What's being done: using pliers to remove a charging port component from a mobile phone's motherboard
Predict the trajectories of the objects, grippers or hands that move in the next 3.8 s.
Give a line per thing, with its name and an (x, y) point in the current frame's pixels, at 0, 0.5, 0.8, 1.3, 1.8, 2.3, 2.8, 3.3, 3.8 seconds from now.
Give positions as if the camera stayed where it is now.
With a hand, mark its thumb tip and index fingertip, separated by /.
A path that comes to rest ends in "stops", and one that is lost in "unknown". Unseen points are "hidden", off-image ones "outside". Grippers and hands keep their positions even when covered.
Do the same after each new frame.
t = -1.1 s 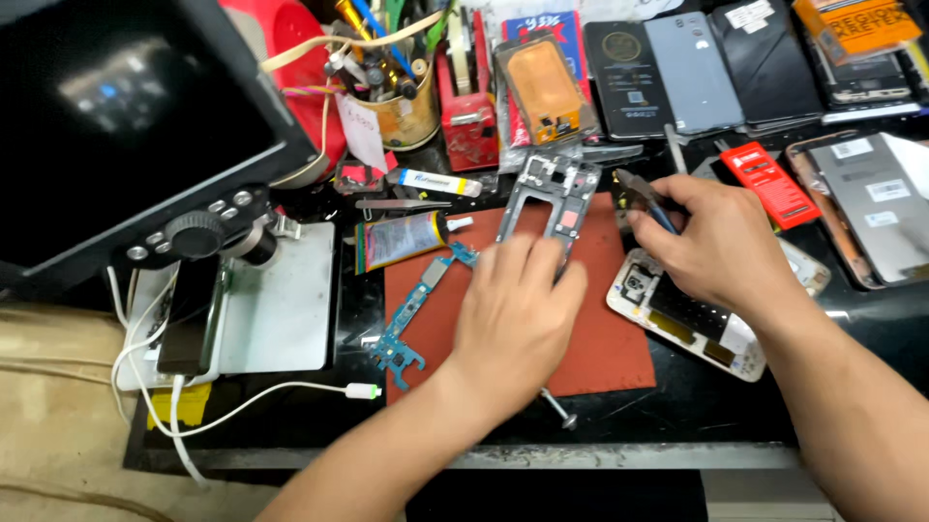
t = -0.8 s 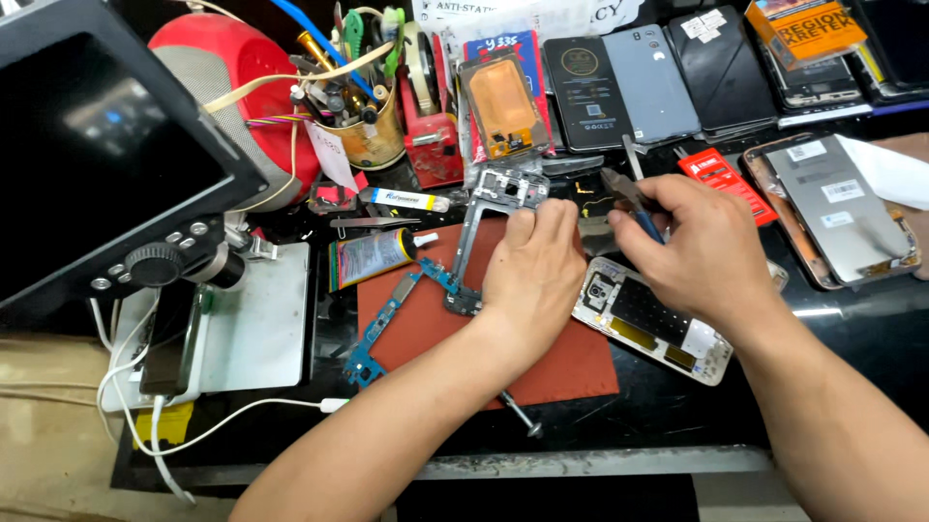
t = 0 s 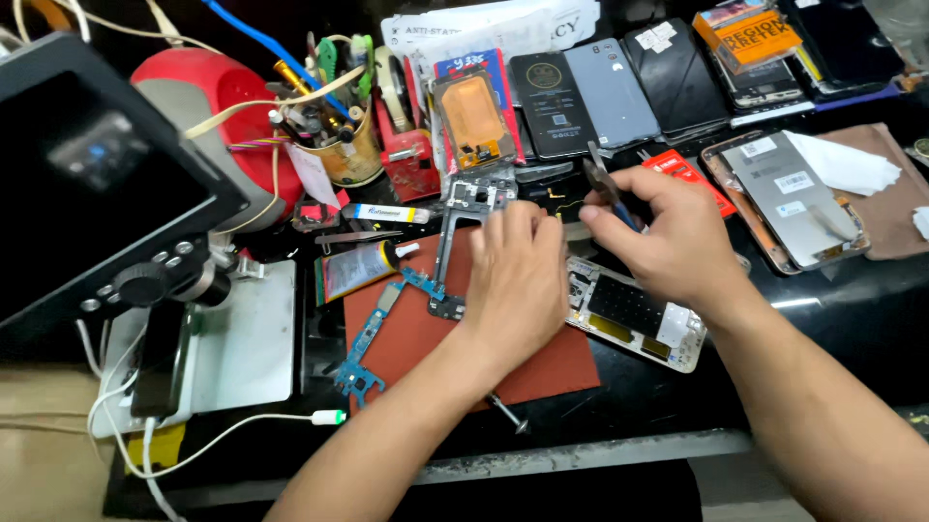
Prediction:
blue-handled cutting pliers: (611, 193) (505, 397) outside (521, 355) (515, 353) (485, 372) (486, 366) (505, 365) (530, 335)
left hand: (557, 254)/(547, 250) (447, 422)/(448, 439) (435, 456)/(435, 465) outside outside outside/(369, 521) outside unknown
right hand: (588, 214)/(590, 196) (454, 497)/(421, 473) outside/(414, 509) (509, 371)/(508, 347) (502, 362)/(504, 332) (472, 385)/(471, 350) (473, 379)/(472, 350) (497, 374)/(489, 347) (527, 345)/(515, 317)

